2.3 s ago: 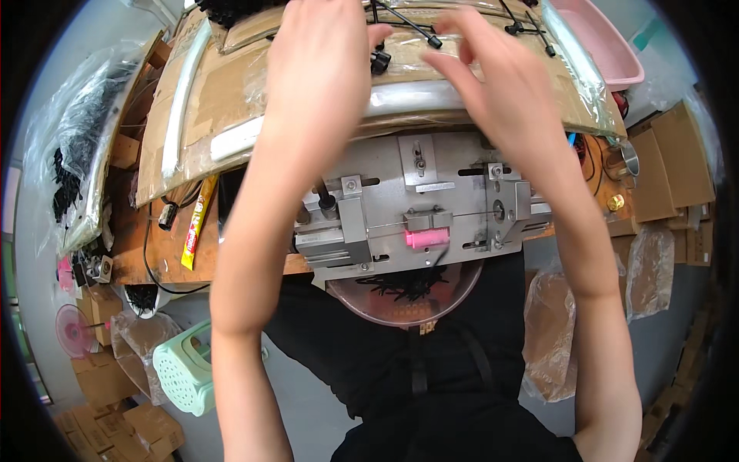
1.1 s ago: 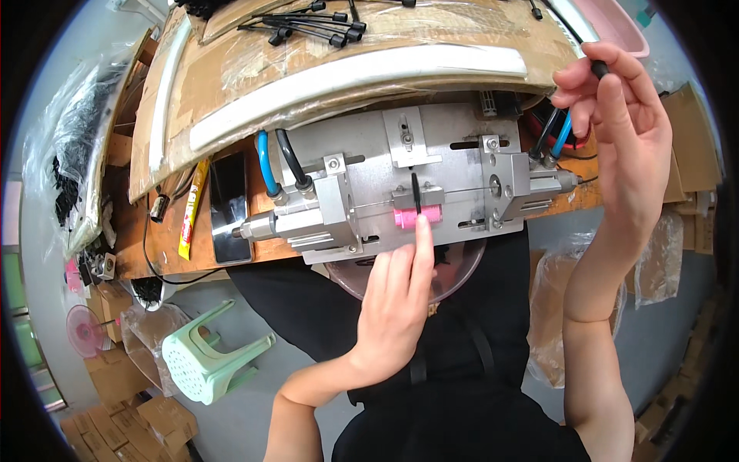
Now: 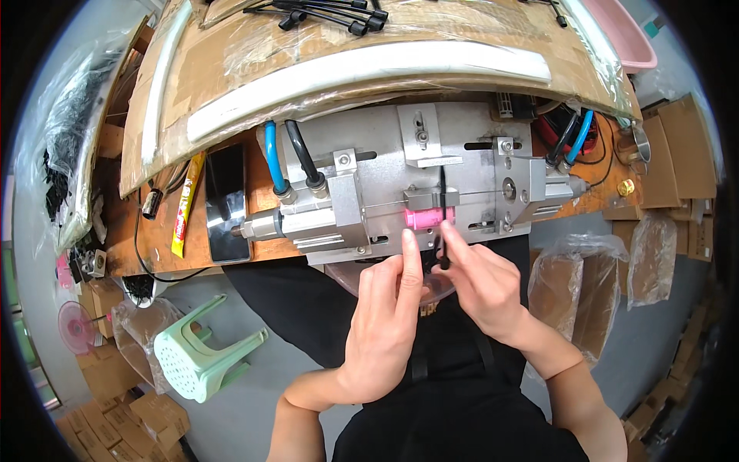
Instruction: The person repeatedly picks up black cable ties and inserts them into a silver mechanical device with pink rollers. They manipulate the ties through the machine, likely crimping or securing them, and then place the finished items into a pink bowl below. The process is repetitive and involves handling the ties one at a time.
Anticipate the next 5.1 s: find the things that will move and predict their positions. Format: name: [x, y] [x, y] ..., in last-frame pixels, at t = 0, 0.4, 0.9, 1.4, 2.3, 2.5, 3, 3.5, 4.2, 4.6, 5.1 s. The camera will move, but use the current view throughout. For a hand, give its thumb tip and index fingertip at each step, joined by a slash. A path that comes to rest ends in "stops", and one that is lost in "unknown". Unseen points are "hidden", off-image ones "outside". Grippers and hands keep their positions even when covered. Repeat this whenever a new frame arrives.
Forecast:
black cable tie: hidden hidden hidden outside [437, 211] hidden hidden hidden hidden hidden hidden
black cable tie: hidden hidden hidden outside [449, 216] [433, 214] hidden hidden hidden hidden hidden
black cable tie: hidden hidden hidden hidden hidden hidden [381, 11] outside [431, 191] hidden hidden
black cable tie: hidden hidden hidden hidden hidden hidden outside outside [588, 90] [436, 214] [433, 215]
black cable tie: hidden hidden hidden hidden hidden hidden hidden outside outside [310, 1] [300, 55]
left hand: [413, 293]/[414, 230] [397, 283]/[400, 213] outside [284, 14]/outside [411, 277]/[410, 216] [400, 280]/[398, 218] [378, 26]/[357, 4] outside [421, 271]/[433, 207] [328, 3]/outside [302, 66]/[294, 44]
right hand: [443, 263]/[447, 219] [445, 265]/[439, 214] outside outside [446, 266]/[458, 219] [431, 265]/[437, 217] outside outside [557, 190]/[571, 165] [438, 267]/[441, 225] [443, 45]/[445, 4]

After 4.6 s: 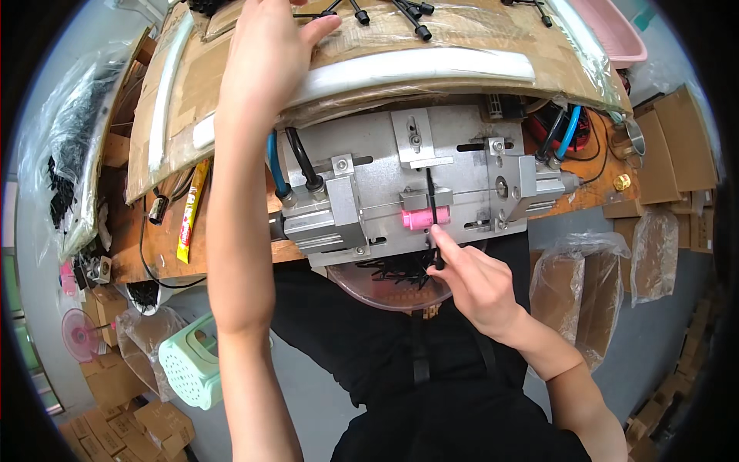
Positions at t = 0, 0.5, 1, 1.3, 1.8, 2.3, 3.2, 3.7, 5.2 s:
black cable tie: [309, 15] [302, 66] [426, 199] [430, 194] hidden hidden hidden hidden hidden
black cable tie: [409, 17] [409, 17] [560, 0] [609, 61] [432, 213] [431, 218] hidden hidden hidden
black cable tie: [357, 9] [357, 9] [357, 9] [357, 9] [351, 17] [339, 62] [437, 211] hidden hidden
black cable tie: hidden [393, 10] [393, 10] [393, 10] [393, 10] [399, 10] [465, 200] [433, 208] hidden
black cable tie: [332, 5] [332, 5] [332, 5] [332, 5] [332, 5] [332, 5] [325, 17] [350, 84] hidden
black cable tie: hidden hidden hidden hidden hidden hidden hidden [347, 30] [414, 195]
left hand: [326, 17]/[300, 2] [304, 76]/[296, 55] [414, 271]/[425, 220] [424, 266]/[433, 208] [366, 34]/[353, 24] [361, 155]/[363, 93] [319, 87]/[340, 43] [354, 200]/[370, 141] [399, 264]/[419, 227]
right hand: [437, 266]/[438, 224] [433, 53]/[433, 15] [551, 10]/outside [582, 154]/[588, 97] [435, 266]/[433, 218] [409, 4]/outside [461, 270]/[462, 247] [442, 262]/[440, 210] [581, 172]/[577, 150]

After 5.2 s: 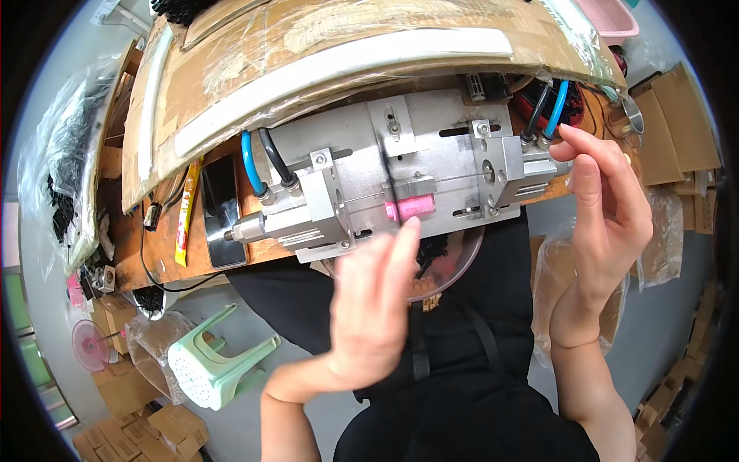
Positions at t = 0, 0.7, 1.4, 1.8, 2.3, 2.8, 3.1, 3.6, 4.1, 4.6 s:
black cable tie: [390, 185] [409, 184] hidden hidden hidden hidden hidden hidden hidden hidden
translucent pink bowl: [410, 263] [410, 263] [410, 263] [410, 263] [401, 264] [400, 262] [401, 263] [400, 269] [392, 264] [392, 273]
left hand: [384, 257]/[399, 218] [401, 273]/[405, 211] [371, 371]/[372, 363] [368, 381]/[369, 380] [317, 338]/[315, 335] [244, 271]/[241, 267] [303, 215]/[308, 211] [311, 208]/[308, 205] [299, 218]/[294, 212] [407, 289]/[404, 270]
right hand: [571, 149]/[564, 125] [562, 172]/[555, 156] [499, 218]/[502, 207] [496, 208]/[499, 199] [476, 204]/[480, 203] [473, 195]/[477, 183] [483, 181]/[488, 169] [479, 186]/[484, 171] [460, 189]/[464, 172] [478, 274]/[475, 249]

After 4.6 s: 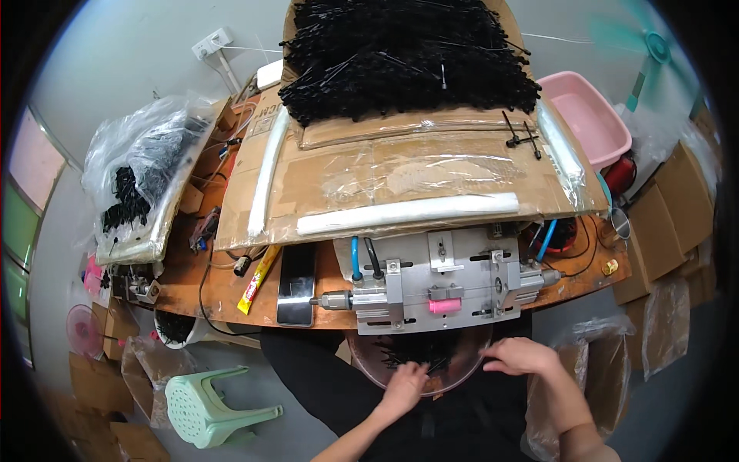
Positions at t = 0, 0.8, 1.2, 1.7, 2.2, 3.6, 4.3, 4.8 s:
translucent pink bowl: [418, 356] [417, 362] [419, 366] [423, 374] [424, 379] [422, 355] stops
bunch of black cable ties: hidden hidden hidden [365, 73] [362, 79] [354, 68] [401, 126] [423, 126]
black cable tie: hidden hidden hidden hidden hidden [319, 70] [344, 192] [372, 173]
left hand: [423, 377]/[423, 362] [448, 374]/[452, 361] [443, 368]/[446, 361] [446, 369]/[446, 362] [443, 368]/[444, 360] [305, 90]/[309, 76] [341, 196]/[343, 190] [372, 182]/[376, 179]
right hand: [484, 364]/[484, 346] [411, 57]/[358, 40] [403, 50]/[344, 63] [386, 70]/[343, 76] [381, 78]/[340, 73] [362, 83]/[341, 68] [403, 113]/[382, 114] [423, 110]/[412, 110]

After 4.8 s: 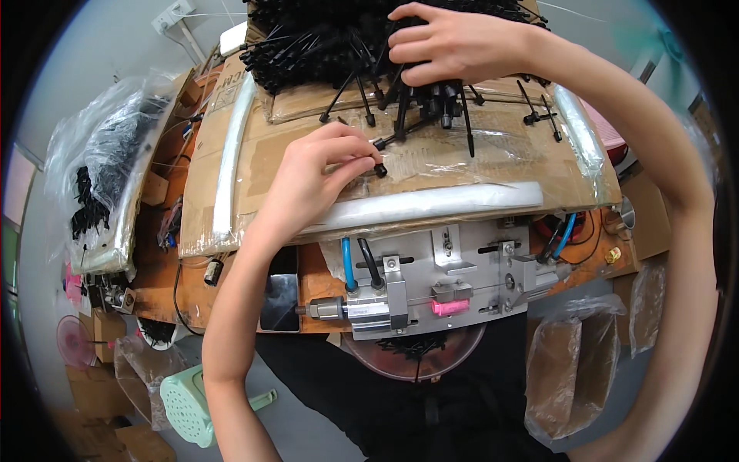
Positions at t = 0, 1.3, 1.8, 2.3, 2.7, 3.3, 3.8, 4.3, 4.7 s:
bunch of black cable ties: [430, 92] [416, 126] stops
black cable tie: [364, 150] [515, 294] hidden hidden hidden hidden hidden hidden hidden
black cable tie: hidden hidden hidden [430, 228] [468, 298] [477, 346] [449, 284] hidden hidden
left hand: [364, 162]/[370, 157] [497, 309]/[515, 290] [521, 99]/[518, 92] [436, 282]/[449, 255] [449, 325]/[470, 293] [464, 395]/[474, 340] [447, 338]/[454, 297] [445, 316]/[464, 267] [432, 187]/[427, 165]
right hand: [429, 73]/[417, 72] [516, 282]/[504, 270] [567, 174]/[569, 168] [509, 224]/[507, 217] [501, 238]/[487, 241] [483, 302]/[485, 302] [535, 266]/[522, 260] [541, 214]/[538, 207] [482, 63]/[465, 47]

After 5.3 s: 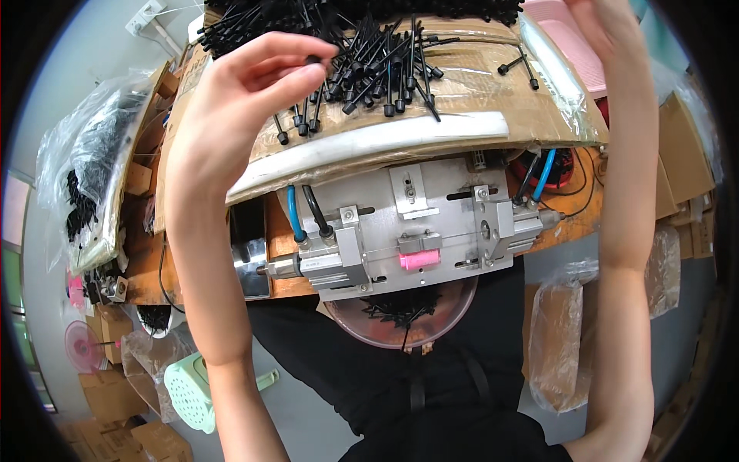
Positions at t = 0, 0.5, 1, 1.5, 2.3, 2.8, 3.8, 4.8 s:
black cable tie: [314, 61] [414, 237] [416, 241] hidden hidden hidden hidden hidden
black cable tie: hidden [596, 114] [471, 286] [422, 255] hidden hidden hidden hidden
black cable tie: hidden hidden hidden hidden [281, 75] [233, 56] [234, 93] [418, 236]
left hand: [320, 86]/[327, 66] [415, 300]/[420, 252] [409, 310]/[413, 259] [370, 313]/[369, 258] [257, 85]/[266, 76] [212, 50]/[231, 40] [221, 122]/[228, 105] [413, 302]/[420, 254]
right hand: outside [620, 164]/[610, 133] [463, 289]/[477, 254] [429, 300]/[426, 252] [368, 56]/[375, 52] [433, 346]/[429, 333] outside [585, 32]/[552, 17]

